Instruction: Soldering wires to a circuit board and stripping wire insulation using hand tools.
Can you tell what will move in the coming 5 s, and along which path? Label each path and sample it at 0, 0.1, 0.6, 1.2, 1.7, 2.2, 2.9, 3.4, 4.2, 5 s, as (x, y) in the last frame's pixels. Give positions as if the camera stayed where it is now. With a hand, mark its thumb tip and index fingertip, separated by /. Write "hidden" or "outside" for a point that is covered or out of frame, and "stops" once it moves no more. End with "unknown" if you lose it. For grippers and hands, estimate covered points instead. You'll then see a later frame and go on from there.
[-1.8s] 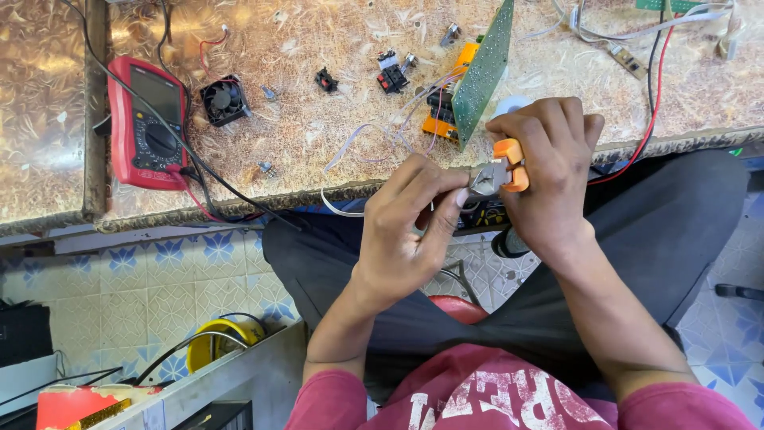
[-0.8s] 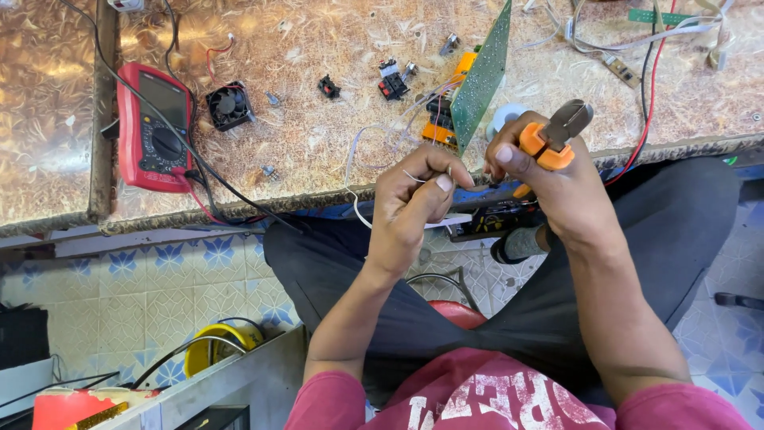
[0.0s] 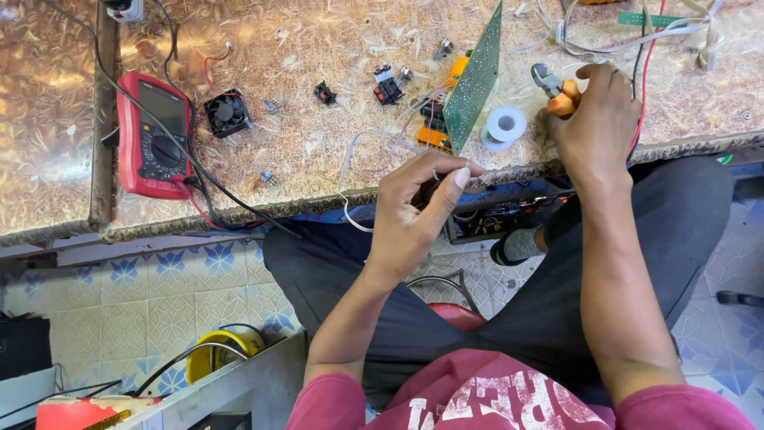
white ribbon wire: (359, 227) (362, 224) (364, 229) (365, 226) (459, 241) (472, 270) (482, 257) (479, 258) (481, 259) (484, 253)
left hand: (464, 173)/(480, 175) (465, 175)/(480, 182) (471, 185)/(480, 196) (473, 176)/(482, 168) (427, 258)/(423, 235) (379, 331)/(367, 313) outside/(376, 424) (386, 424)/(386, 421) outside outside
right hand: (544, 114)/(584, 75) (550, 113)/(584, 74) (497, 191)/(484, 164) (478, 167)/(478, 166) (505, 153)/(503, 155) (516, 156)/(514, 159) (530, 157)/(526, 158) (524, 162)/(522, 160) (529, 165)/(525, 164) (525, 160)/(521, 161)

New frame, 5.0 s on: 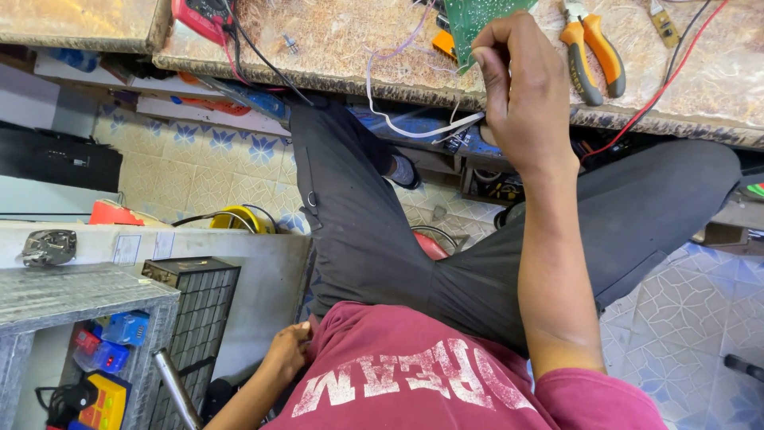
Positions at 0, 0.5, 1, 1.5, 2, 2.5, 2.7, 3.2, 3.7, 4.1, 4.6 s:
white ribbon wire: (424, 134) (425, 134) (429, 134) (427, 128) (370, 78) (470, 111) (444, 125) (395, 156) (393, 156) (387, 158) (361, 151)
smartphone in maroon case: hidden hidden (310, 332) (294, 208) (413, 57) (382, 33) (351, 35) (317, 34) (337, 48) (343, 49) (345, 46)
left hand: (309, 325)/(309, 327) (336, 329)/(324, 321) (327, 354)/(303, 305) (298, 240)/(298, 188) (363, 104)/(474, 58) (326, 16)/outside (291, 21)/outside (252, 15)/outside (279, 18)/outside (287, 19)/outside (294, 12)/outside
right hand: (482, 45)/(484, 51) (485, 47)/(487, 54) (494, 40)/(494, 53) (510, 31)/(510, 42) (556, 16)/(550, 24) (543, 38)/(542, 40) (509, 58)/(513, 59) (451, 93)/(453, 91) (448, 101)/(452, 101) (446, 104)/(450, 106) (411, 135)/(410, 132)

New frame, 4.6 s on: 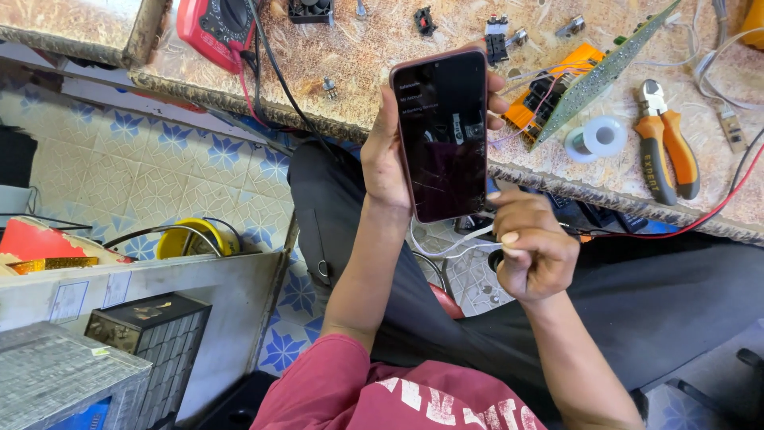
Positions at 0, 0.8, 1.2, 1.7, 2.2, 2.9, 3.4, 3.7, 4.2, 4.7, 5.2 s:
white ribbon wire: (444, 254) (443, 256) (449, 259) (473, 267) (476, 264) (454, 269) (452, 269) stops
smartphone in maroon case: (442, 135) (455, 144) (464, 148) (499, 200) (501, 181) (480, 168) stops
left hand: (386, 90)/(480, 59) (396, 94)/(497, 73) (409, 97)/(508, 80) (492, 157)/(462, 173) (476, 115)/(569, 133) (438, 108)/(535, 112) (434, 106)/(529, 94) (433, 106)/(529, 109) stops
right hand: (520, 253)/(506, 240) (518, 263)/(506, 252) (530, 266)/(527, 256) (590, 263)/(583, 255) (551, 283)/(543, 266) (554, 276)/(553, 266) (555, 274)/(553, 264) (554, 273)/(549, 263) (537, 268)/(525, 256) stops

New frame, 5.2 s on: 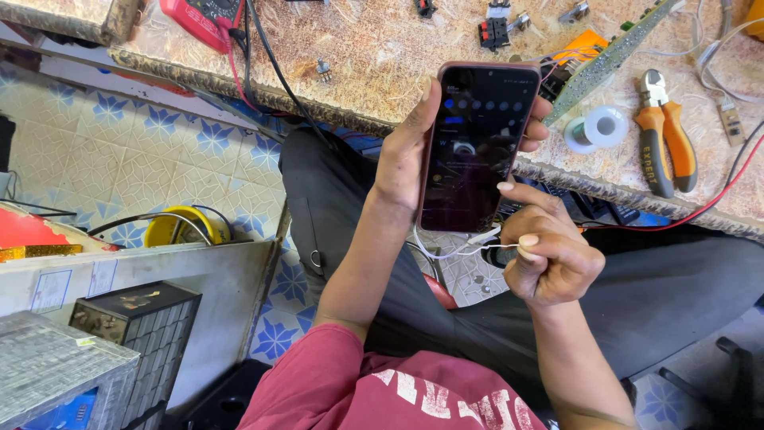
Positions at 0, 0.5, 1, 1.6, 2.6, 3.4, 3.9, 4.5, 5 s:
smartphone in maroon case: (477, 148) (493, 158) stops
left hand: (432, 87)/(531, 92) (464, 107)/(538, 97) (458, 102)/(552, 90) (468, 109)/(552, 91) (455, 98)/(549, 88) stops
right hand: (536, 255)/(525, 243) (520, 247)/(511, 234) (533, 252)/(520, 240) (505, 252)/(488, 243) (523, 259)/(511, 251) stops

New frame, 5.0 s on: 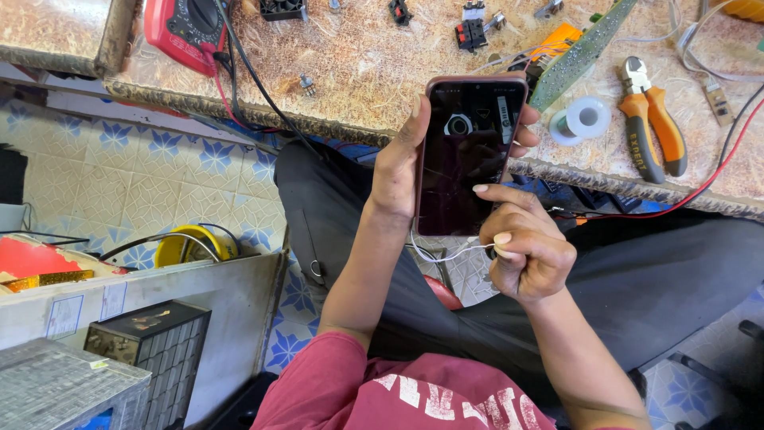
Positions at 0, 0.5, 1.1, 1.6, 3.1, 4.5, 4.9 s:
white ribbon wire: (437, 260) (441, 260) (479, 255) (492, 249) (482, 255) (481, 247) (469, 247)
smartphone in maroon case: (468, 156) (465, 155) (454, 149) (435, 139) (435, 139) (362, 97) (409, 95)
left hand: (423, 104)/(514, 89) (418, 100)/(513, 88) (403, 93)/(501, 73) (376, 84)/(472, 58) (379, 81)/(473, 56) (288, 77)/(343, 26) (355, 60)/(386, 48)
right hand: (512, 254)/(499, 246) (547, 234)/(547, 227) (593, 179)/(583, 177) (607, 178)/(596, 182) (559, 189)/(540, 192) (546, 177)/(519, 172) (505, 177)/(485, 176)

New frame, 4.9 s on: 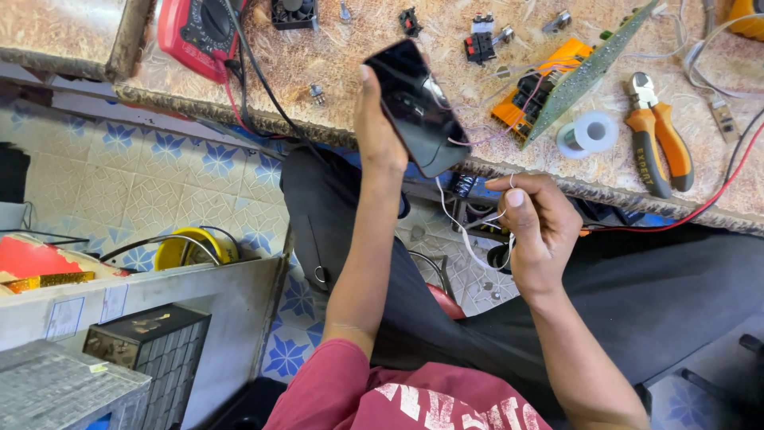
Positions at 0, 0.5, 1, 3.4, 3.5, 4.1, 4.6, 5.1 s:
white ribbon wire: (477, 260) (443, 249) (430, 174) (385, 227) (450, 232) (561, 220) (563, 215) (564, 205)
smartphone in maroon case: (418, 107) (453, 95) (445, 98) stops
soldering iron: hidden hidden hidden outside outside outside (709, 222) (704, 216)
left hand: (366, 73)/(396, 61) (415, 61)/(406, 25) (535, 224)/(533, 183) (322, 245)/(353, 262) (411, 230)/(432, 250) (581, 179)/(581, 184) (585, 175)/(582, 178) (585, 172)/(580, 176)
right hand: (515, 192)/(494, 191) (478, 195)/(465, 191) (541, 202)/(560, 212) outside outside outside (753, 216)/(729, 231) (737, 212)/(724, 218)

